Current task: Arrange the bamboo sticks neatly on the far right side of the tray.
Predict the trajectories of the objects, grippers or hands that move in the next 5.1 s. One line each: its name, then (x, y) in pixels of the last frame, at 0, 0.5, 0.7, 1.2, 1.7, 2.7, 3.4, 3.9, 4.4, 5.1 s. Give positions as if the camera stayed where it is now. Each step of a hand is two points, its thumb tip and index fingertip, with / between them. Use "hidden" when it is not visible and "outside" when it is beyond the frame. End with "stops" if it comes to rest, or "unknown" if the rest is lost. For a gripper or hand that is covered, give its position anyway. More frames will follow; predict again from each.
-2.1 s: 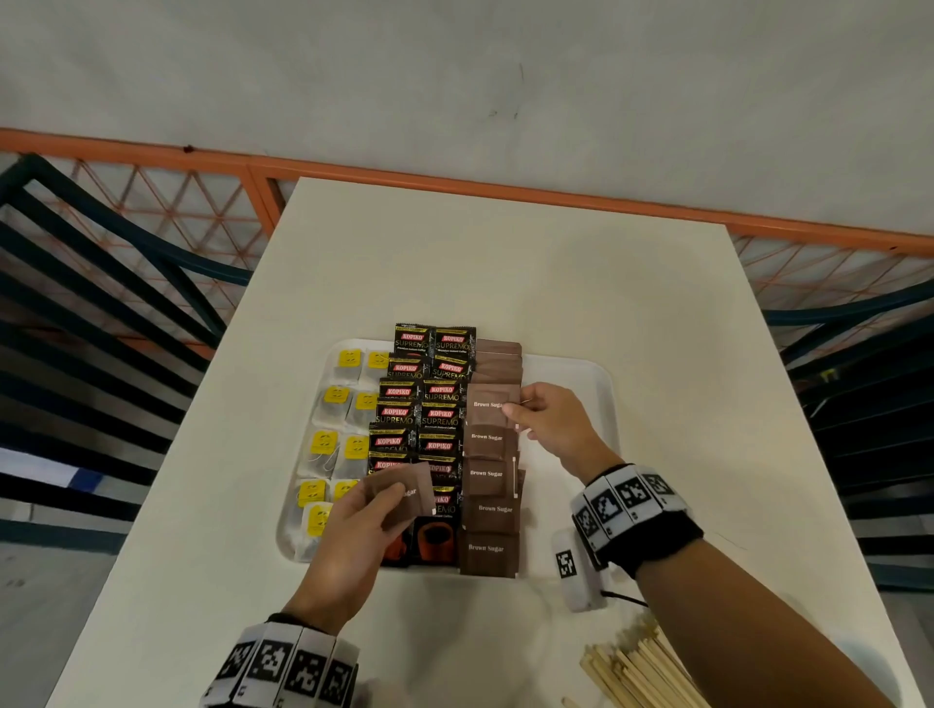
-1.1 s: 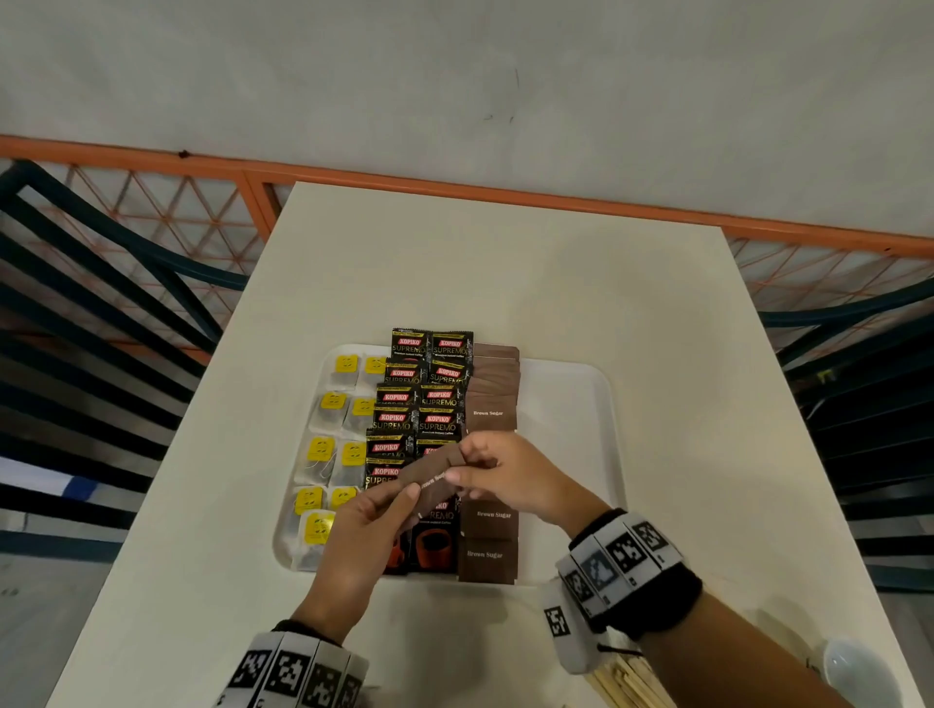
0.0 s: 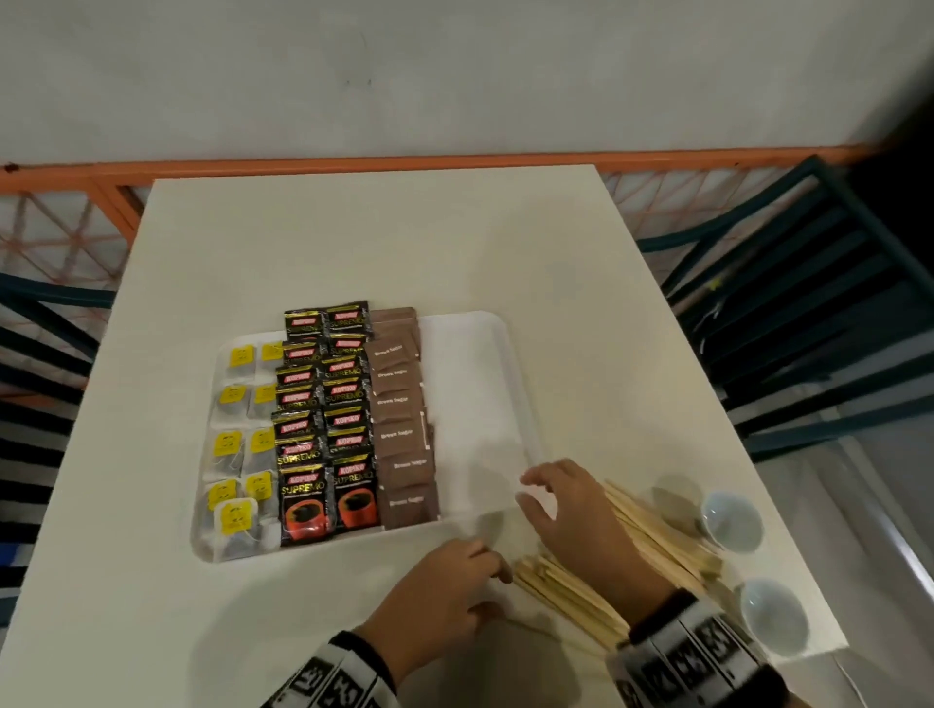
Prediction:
bundle of bamboo sticks: (620, 569) (636, 583) (637, 588) (617, 593) (606, 591) (573, 617) (571, 585) hidden hidden hidden
left hand: (509, 595)/(518, 566) (561, 618)/(579, 596) (569, 599)/(572, 590) (568, 583)/(582, 514) (552, 582)/(572, 532) (542, 624)/(560, 563) (593, 569)/(576, 522) (574, 541)/(574, 527) (583, 536)/(577, 507) (559, 527)/(558, 529)
right hand: (518, 494)/(518, 479) (619, 551)/(624, 502) (598, 592)/(612, 507) (565, 620)/(564, 558) (563, 607)/(561, 556) (555, 621)/(544, 562) (522, 575)/(518, 540) (512, 561)/(498, 534) (551, 515)/(491, 546) (490, 533)/(473, 503)

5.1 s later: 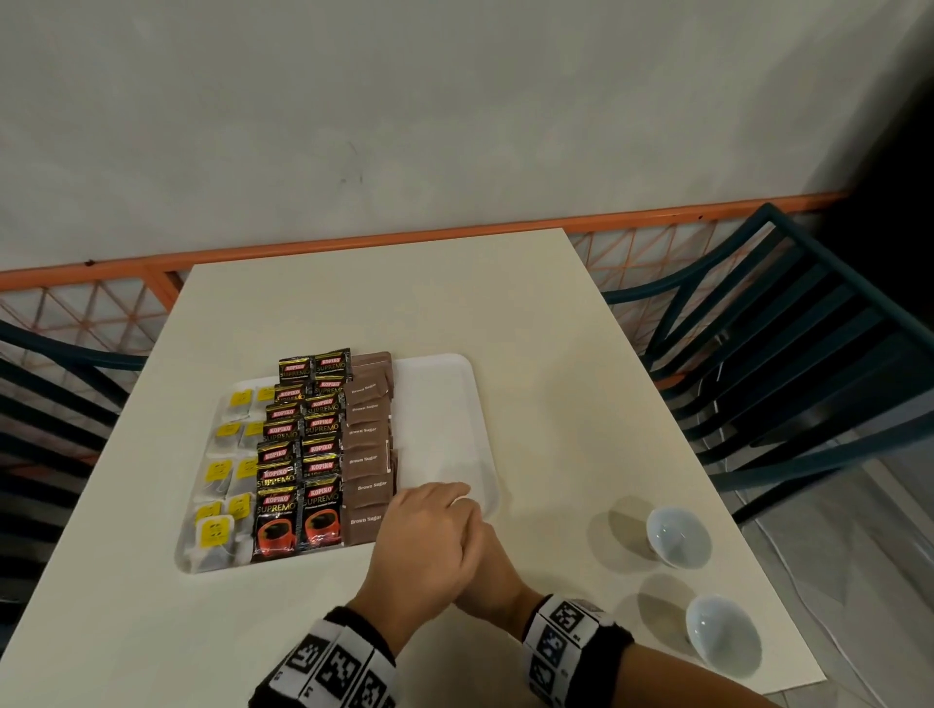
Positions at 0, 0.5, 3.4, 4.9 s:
bundle of bamboo sticks: hidden hidden (335, 549) (433, 426)
left hand: (477, 523)/(486, 531) (478, 513)/(485, 523) (355, 522)/(368, 478) (426, 413)/(431, 431)
right hand: (421, 533)/(416, 513) (433, 526)/(426, 523) (300, 572)/(312, 560) (433, 423)/(440, 432)

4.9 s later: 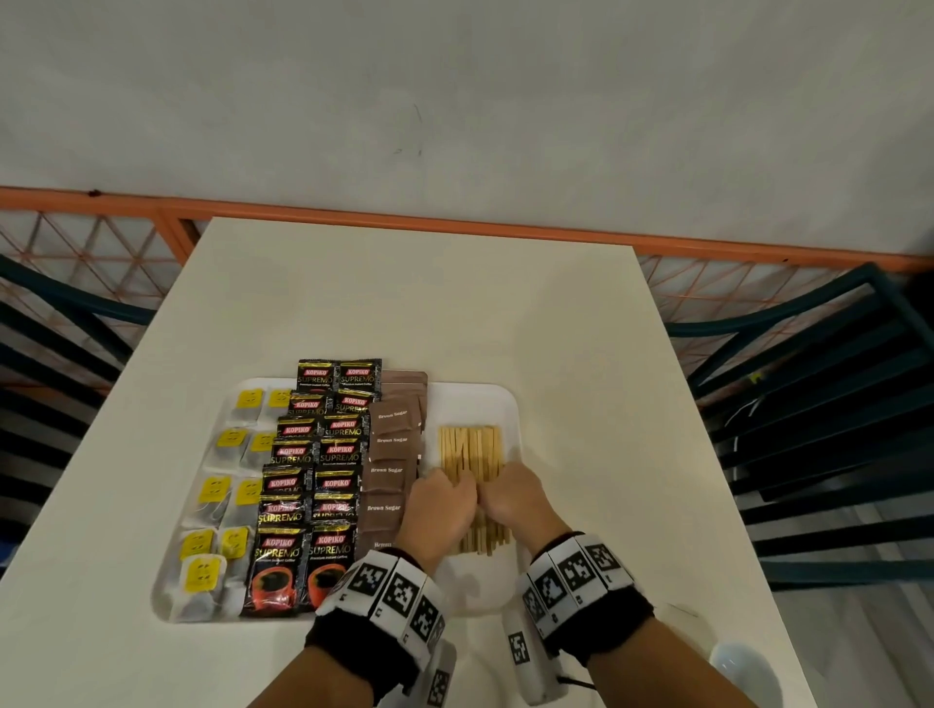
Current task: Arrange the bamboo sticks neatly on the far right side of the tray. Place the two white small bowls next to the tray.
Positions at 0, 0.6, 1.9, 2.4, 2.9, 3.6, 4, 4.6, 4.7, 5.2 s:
bundle of bamboo sticks: (471, 486) (470, 485) (430, 341) stops
white tray with packets: (352, 495) (352, 495) (352, 495) (360, 496) (360, 477) (350, 359) (346, 338) stops
left hand: (465, 467)/(466, 486) (462, 494)/(464, 482) (284, 598)/(259, 573) (197, 632)/(174, 604) (198, 602)/(186, 578) (208, 442)/(202, 400) (211, 417)/(203, 378) (237, 514)/(252, 494) (284, 553)/(298, 542) outside/(595, 700)
right hand: (468, 475)/(479, 494) (493, 485)/(504, 494) (523, 525)/(535, 508) (490, 617)/(511, 570) (493, 593)/(516, 537) (454, 440)/(478, 412) (445, 413)/(474, 386) (469, 522)/(474, 497) (492, 584)/(490, 564) outside

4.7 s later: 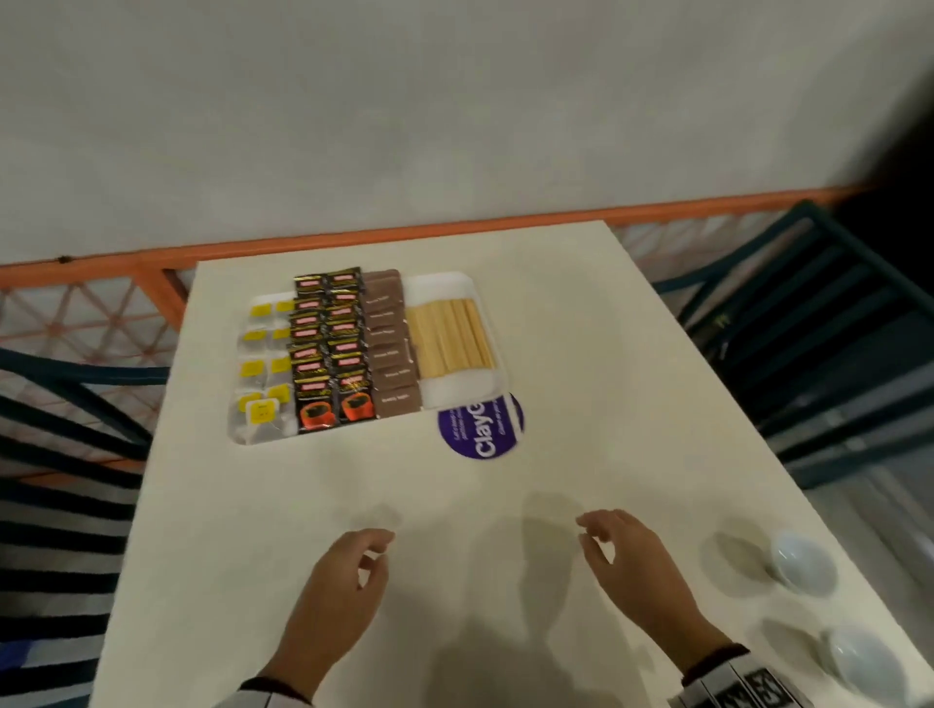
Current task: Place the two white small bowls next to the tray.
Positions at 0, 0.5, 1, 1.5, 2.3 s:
small white bowl: (801, 563) (801, 563) (809, 575) (729, 546) (537, 384)
small white bowl: (864, 664) (864, 664) outside (915, 596) (572, 330)
left hand: (385, 560)/(402, 544) (687, 629)/(700, 614) (853, 618)/(848, 533) (774, 569)/(759, 508) (567, 394)/(523, 343)
right hand: (581, 541)/(573, 525) (813, 690)/(867, 631) outside (881, 629)/(868, 539) (566, 353)/(567, 306)

